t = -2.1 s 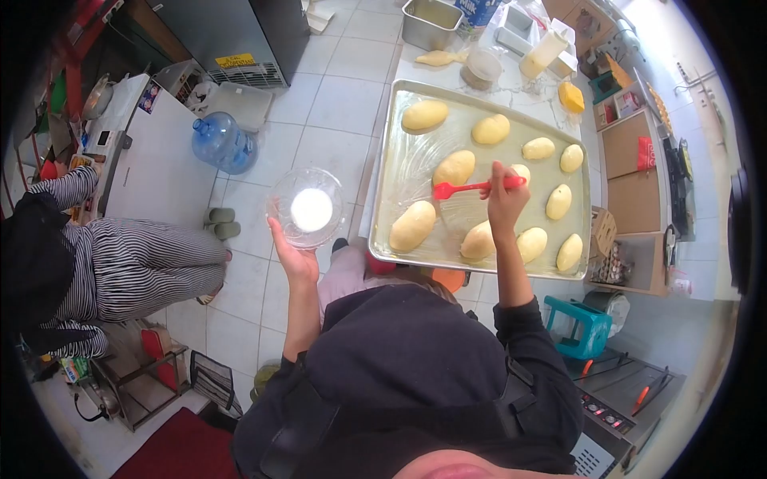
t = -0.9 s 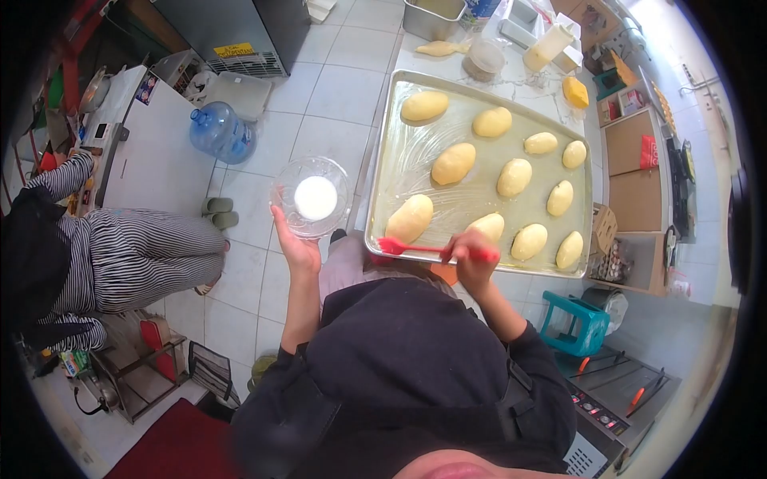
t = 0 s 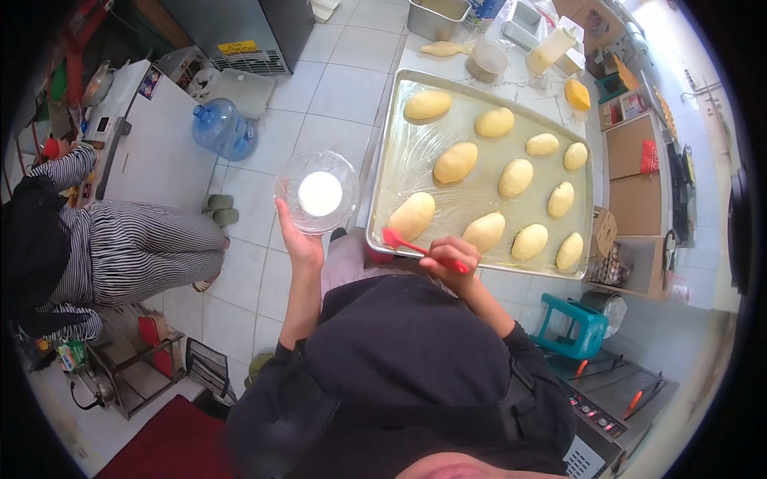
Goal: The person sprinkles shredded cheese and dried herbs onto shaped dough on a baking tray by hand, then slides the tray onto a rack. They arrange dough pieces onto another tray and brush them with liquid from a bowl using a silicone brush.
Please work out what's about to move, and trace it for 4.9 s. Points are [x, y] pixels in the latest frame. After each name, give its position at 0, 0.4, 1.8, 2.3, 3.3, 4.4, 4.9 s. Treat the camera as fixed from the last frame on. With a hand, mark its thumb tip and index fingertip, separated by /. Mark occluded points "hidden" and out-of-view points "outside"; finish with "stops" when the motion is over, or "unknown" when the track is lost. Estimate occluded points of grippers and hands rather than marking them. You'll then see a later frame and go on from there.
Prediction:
clear glass bowl of milk: [318, 192] [331, 193] [363, 167] [370, 162] hidden [358, 175] [358, 176]
red silicone brush: [427, 253] [493, 222] [486, 201] [493, 191] [511, 145] [529, 151] [489, 195]
left hand: [274, 202]/[287, 179] [290, 200]/[303, 178] [326, 182]/[330, 163] [334, 176]/[336, 156] unknown
right hand: [421, 254]/[435, 255] [521, 222]/[510, 229] [494, 205]/[496, 207] [502, 197]/[501, 202] [532, 131]/[527, 138] [562, 143]/[547, 155] [493, 206]/[496, 205]

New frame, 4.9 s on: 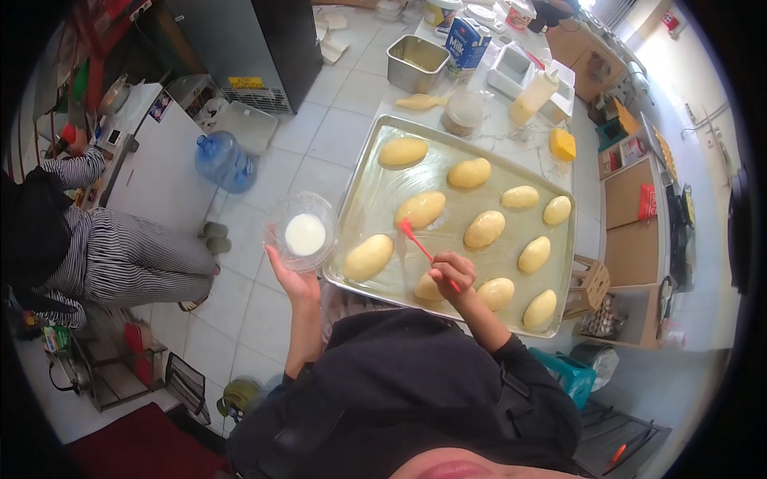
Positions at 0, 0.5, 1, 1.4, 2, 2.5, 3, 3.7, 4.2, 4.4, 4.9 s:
clear glass bowl of milk: [304, 230] [304, 230] [299, 232] [352, 214] [369, 185] [337, 191] [321, 201] [312, 202] [303, 207] stops
red silicone brush: [430, 256] [448, 247] [443, 196] [430, 183] [446, 149] [439, 157] [460, 162] [452, 164] [462, 144] [433, 143] [439, 137]
right hand: [431, 267]/[439, 266] [454, 240]/[455, 247] [453, 174]/[454, 188] [465, 151]/[451, 176] [487, 138]/[472, 152] [447, 150]/[446, 160] [467, 157]/[460, 167] [459, 157]/[454, 168] [479, 131]/[469, 148] [462, 127]/[455, 144] [463, 118]/[458, 134]

